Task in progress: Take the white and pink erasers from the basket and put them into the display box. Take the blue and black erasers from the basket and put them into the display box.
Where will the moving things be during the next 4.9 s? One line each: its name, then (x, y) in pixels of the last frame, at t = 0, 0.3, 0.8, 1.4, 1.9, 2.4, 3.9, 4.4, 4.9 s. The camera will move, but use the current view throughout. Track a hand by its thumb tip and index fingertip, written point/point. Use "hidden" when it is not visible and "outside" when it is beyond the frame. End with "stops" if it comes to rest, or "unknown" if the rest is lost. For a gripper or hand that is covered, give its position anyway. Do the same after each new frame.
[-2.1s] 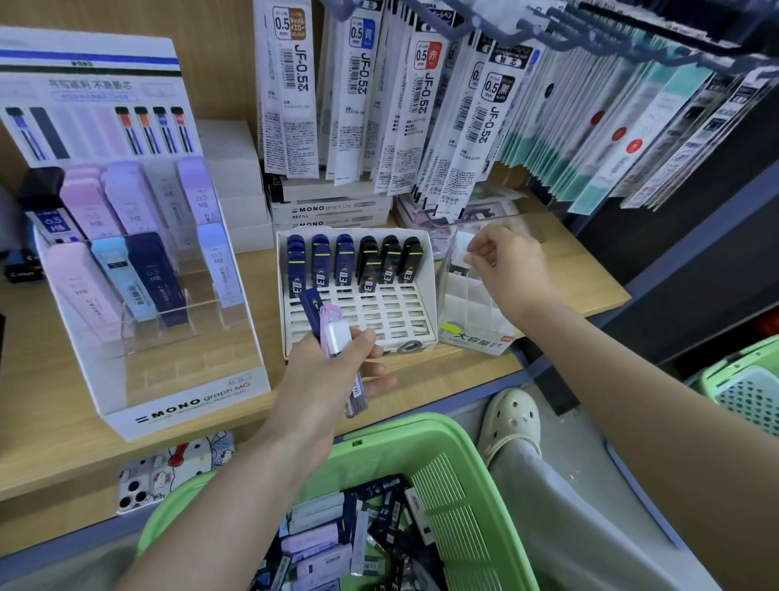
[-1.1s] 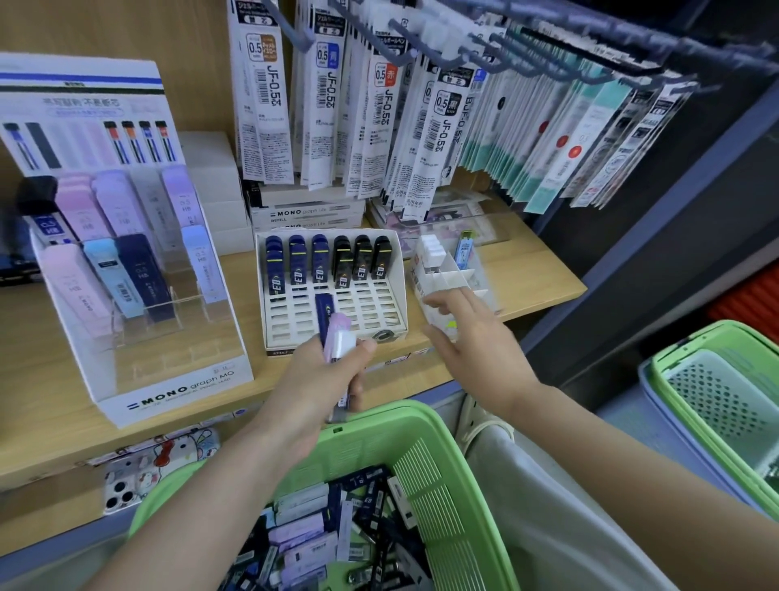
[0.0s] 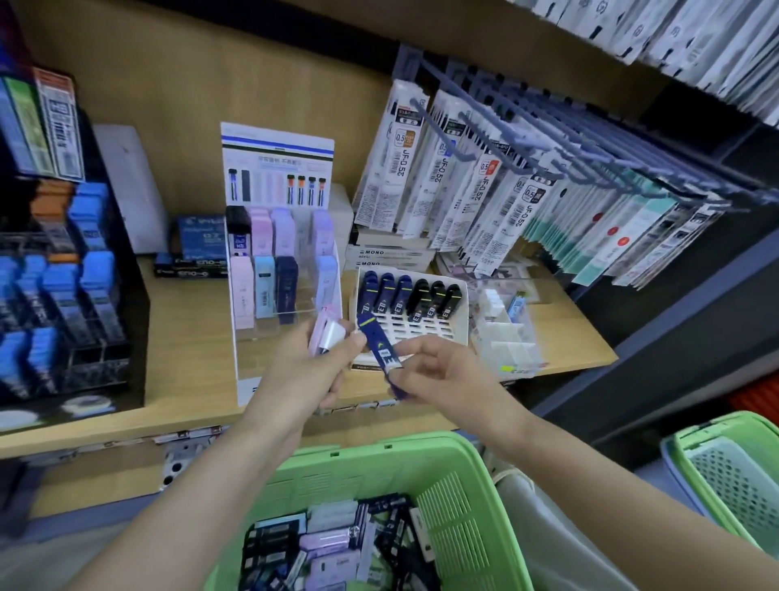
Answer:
navy lead case: (383, 355) (361, 369) (396, 292) (390, 298) stops
clear lead case with white cap: (331, 338) (324, 342) (303, 328) (299, 327) (304, 329) (309, 329) (472, 324) (514, 316) (497, 325)
pink lead case: (321, 328) (322, 334) (305, 324) (303, 325) (306, 326) (307, 328) (367, 342) (408, 358) (403, 363)
left hand: (360, 334)/(357, 333) (353, 341)/(348, 332) (324, 329)/(325, 321) (318, 328)/(320, 324) (322, 332)/(323, 325) (328, 334)/(329, 327) (380, 333)/(385, 352) (426, 349)/(433, 359) (425, 354)/(431, 357)
right hand: (387, 374)/(387, 358) (345, 387)/(352, 353) (402, 284)/(406, 283) (395, 292)/(393, 282) (393, 286)/(389, 281) (389, 291)/(387, 279) (487, 311)/(483, 305) (526, 304)/(519, 298) (509, 317)/(502, 313)

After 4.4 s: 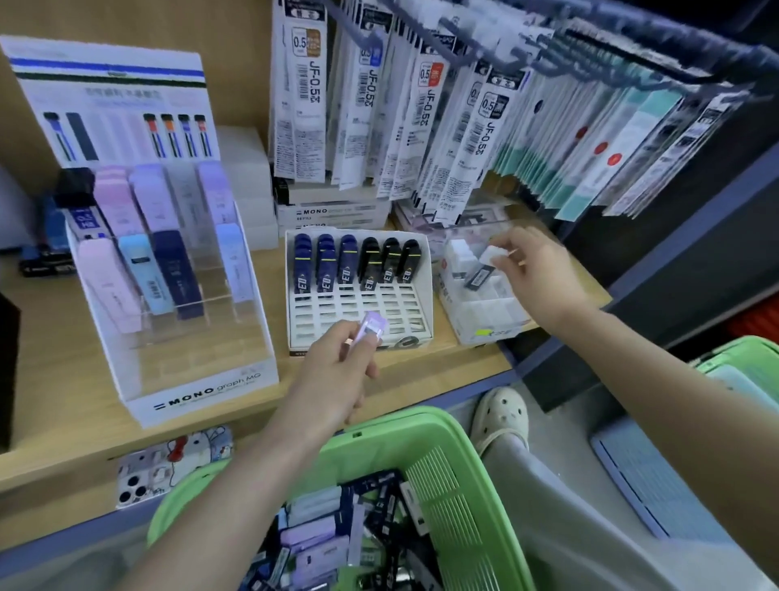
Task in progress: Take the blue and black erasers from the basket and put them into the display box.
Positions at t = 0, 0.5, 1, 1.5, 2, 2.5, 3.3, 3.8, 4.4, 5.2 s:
clear lead case with white cap: (484, 268) (468, 281) (463, 275) stops
pink lead case: (366, 334) (369, 337) (381, 335) (366, 353) (293, 351) (191, 259) (116, 298) stops
left hand: (371, 328)/(381, 339) (373, 332)/(383, 333) (382, 326)/(400, 329) (397, 350)/(387, 338) (261, 342)/(259, 334) (127, 334)/(135, 304) (110, 460)/(139, 413) (98, 506)/(144, 432) outside outside
right hand: (498, 252)/(489, 246) (481, 269)/(472, 266) (471, 257)/(464, 249) (391, 325)/(392, 329) (317, 375)/(324, 362) (205, 225)/(183, 217) (98, 287)/(92, 271) (114, 275)/(100, 247) (354, 518)/(340, 501) outside

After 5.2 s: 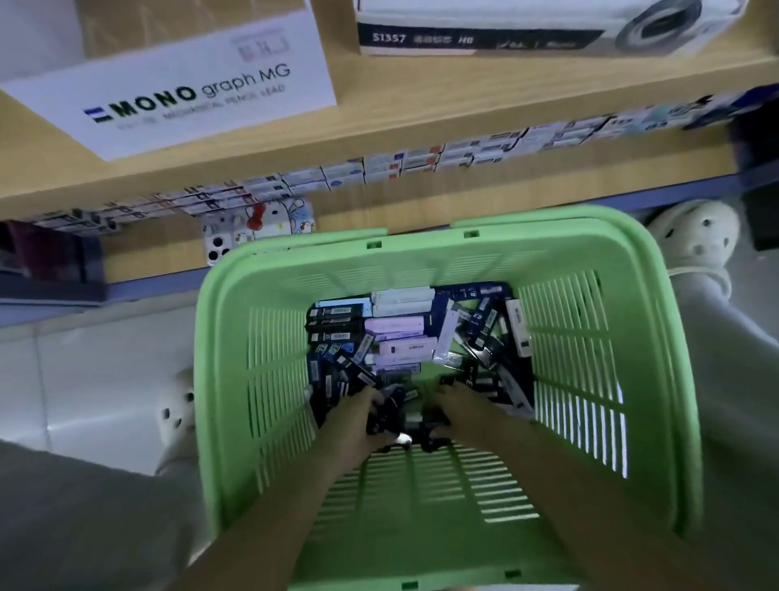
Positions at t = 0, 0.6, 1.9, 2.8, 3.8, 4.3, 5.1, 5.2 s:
clear lead case with white cap: hidden (426, 339) (338, 339) (335, 341) (261, 357) outside hidden outside
navy lead case: hidden hidden hidden (426, 345) (485, 446) hidden hidden hidden
navy lead case: hidden hidden hidden hidden (420, 512) (328, 318) (190, 136) (240, 137)
navy lead case: hidden hidden hidden hidden hidden (262, 267) hidden outside
pink lead case: (394, 325) (394, 325) (393, 335) (387, 342) (337, 442) (161, 218) hidden outside
navy lead case: hidden hidden hidden hidden (332, 559) (248, 395) (123, 223) (178, 214)
black lead case: hidden hidden hidden (372, 360) (304, 385) (66, 81) hidden outside
left hand: (398, 438)/(386, 401) (369, 359)/(371, 369) (357, 340)/(358, 348) (375, 324)/(395, 331) (496, 460)/(443, 427) unknown
right hand: (428, 429)/(423, 404) (427, 348)/(428, 364) (399, 345)/(427, 316) (387, 364)/(392, 344) (409, 459)/(391, 405) unknown

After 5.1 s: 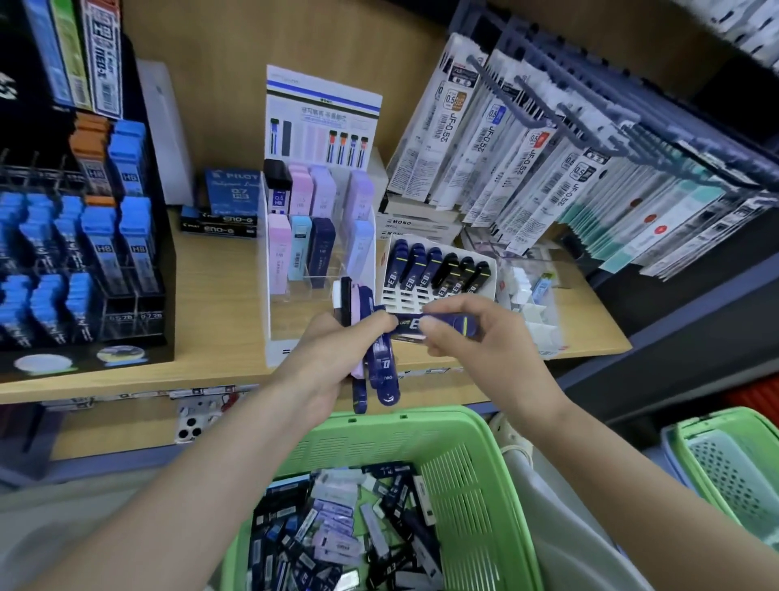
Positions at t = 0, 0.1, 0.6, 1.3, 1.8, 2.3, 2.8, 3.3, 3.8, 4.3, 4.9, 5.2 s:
clear lead case with white cap: (337, 296) (336, 296) (320, 299) (330, 299) (314, 293) (306, 291) (316, 291) (304, 287) stops
navy lead case: (435, 325) (428, 310) (441, 275) (431, 272) stops
navy lead case: (387, 375) (386, 374) (364, 367) (373, 365) (375, 348) (377, 315) (409, 312) (419, 272) (406, 274) (398, 269) (395, 276) (393, 274)
navy lead case: (370, 335) (368, 335) (348, 328) (360, 328) (359, 328) (350, 320) (356, 327) (343, 320) stops
pink lead case: (355, 327) (355, 325) (338, 309) (348, 309) (335, 309) (330, 309) (338, 311) (325, 304) (329, 305) (328, 304) stops
navy lead case: (359, 392) (359, 391) (340, 386) (349, 384) (349, 371) (344, 368) (346, 376) (333, 371) stops
black lead case: (346, 303) (346, 305) (328, 307) (339, 305) (323, 300) (317, 298) (327, 299) (314, 294) stops
left hand: (395, 318)/(392, 328) (395, 319)/(389, 329) (372, 320)/(365, 324) (379, 314)/(375, 318) (371, 300)/(365, 310) (363, 289)/(365, 304) (375, 304)/(372, 312) (360, 287)/(355, 300) (363, 292)/(357, 303) (364, 293)/(355, 304) stops
right hand: (419, 318)/(425, 307) (441, 302)/(437, 297) (453, 267)/(452, 262) (445, 261)/(442, 249) (429, 263)/(424, 274) (393, 330)/(392, 333) (430, 313)/(433, 296) (437, 267)/(430, 260) (427, 268)/(417, 262) (427, 263)/(402, 251) (410, 269)/(405, 262) (407, 266)/(403, 261)

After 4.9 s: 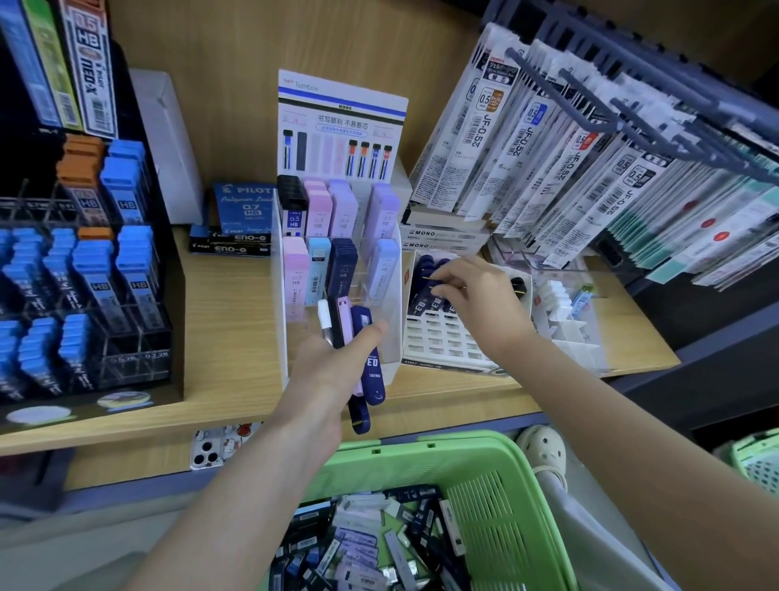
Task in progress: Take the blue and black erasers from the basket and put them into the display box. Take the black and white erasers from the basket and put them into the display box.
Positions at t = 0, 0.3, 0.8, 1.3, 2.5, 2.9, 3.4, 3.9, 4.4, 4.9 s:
clear lead case with white cap: (325, 317) (324, 316) (320, 315) (326, 310) (350, 314) (346, 315) (348, 316) (333, 313) (364, 325) (336, 329)
navy lead case: (369, 356) (369, 355) (374, 348) (397, 312) (458, 300) (451, 299) stops
pink lead case: (347, 331) (347, 331) (349, 332) (354, 340) (378, 352) (375, 353) (377, 354) (369, 339) (417, 335) (386, 353)
navy lead case: (359, 412) (360, 411) (367, 405) (363, 405) (371, 416) (369, 416) (372, 417) (370, 400) (374, 424) (315, 444)
black lead case: (336, 324) (336, 323) (333, 322) (339, 317) (362, 325) (358, 326) (360, 327) (350, 322) (379, 336) (348, 345)
left hand: (386, 319)/(376, 330) (387, 319)/(376, 329) (393, 307)/(383, 319) (384, 292)/(381, 317) (393, 307)/(395, 324) (389, 309)/(390, 323) (389, 309)/(391, 331) (373, 288)/(375, 307) (410, 320)/(412, 351) (388, 346)/(366, 368)
right hand: (439, 287)/(432, 279) (434, 284)/(430, 279) (438, 284)/(431, 280) (423, 345)/(421, 346) (479, 288)/(469, 281) (471, 292)/(455, 286) (454, 295)/(450, 289) (395, 353)/(396, 367) (420, 364)/(437, 373) (399, 327)/(400, 294)

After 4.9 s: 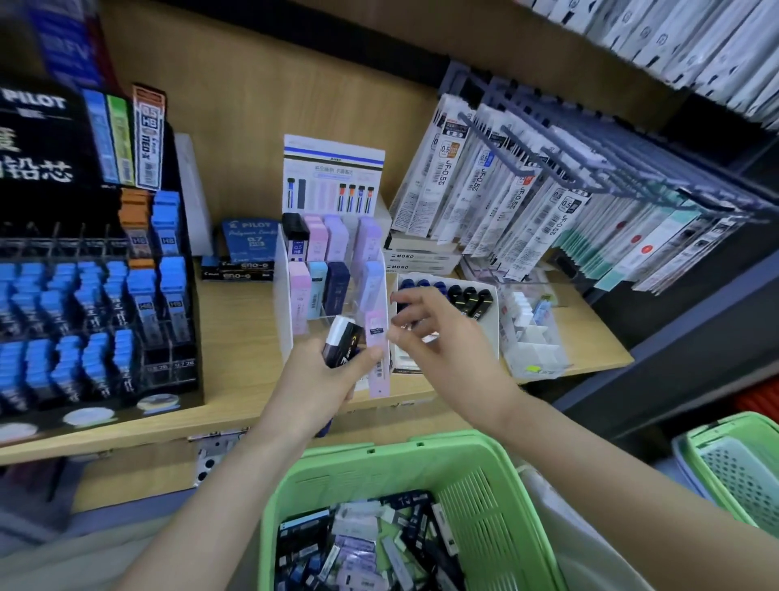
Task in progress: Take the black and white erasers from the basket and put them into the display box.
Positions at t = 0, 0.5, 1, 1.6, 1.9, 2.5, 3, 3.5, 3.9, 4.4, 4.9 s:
clear lead case with white cap: (337, 333) (260, 331) (250, 321) (206, 315) (194, 316) (324, 335) (368, 335) (365, 332) (363, 331) (371, 331) (384, 328)
pink lead case: (377, 351) (348, 286) (309, 295) (303, 302) stops
navy lead case: (324, 425) (254, 431) (251, 416) (259, 371) (257, 356) (445, 316) (449, 312) (445, 311) (441, 312) (447, 309) (447, 309)
black lead case: (347, 345) (270, 342) (262, 331) (232, 339) (231, 343) (334, 352) (376, 371) (371, 370) (370, 367) (383, 359) (424, 362)
left hand: (379, 345)/(362, 363) (294, 327)/(311, 341) (283, 318)/(294, 348) (250, 301)/(268, 318) (239, 296)/(267, 305) (358, 342)/(348, 357) (386, 342)/(383, 350) (383, 338)/(381, 347) (380, 334)/(379, 340) (382, 321)/(395, 340) (418, 338)/(405, 338)
right hand: (387, 328)/(386, 302) (369, 271)/(374, 268) (315, 281)/(312, 274) (314, 285)/(313, 275) (266, 382)/(275, 373) (465, 309)/(464, 304) (462, 306)/(456, 303) (458, 302)/(449, 303) (446, 309)/(447, 305) (401, 342)/(393, 317) (431, 362)/(436, 363)

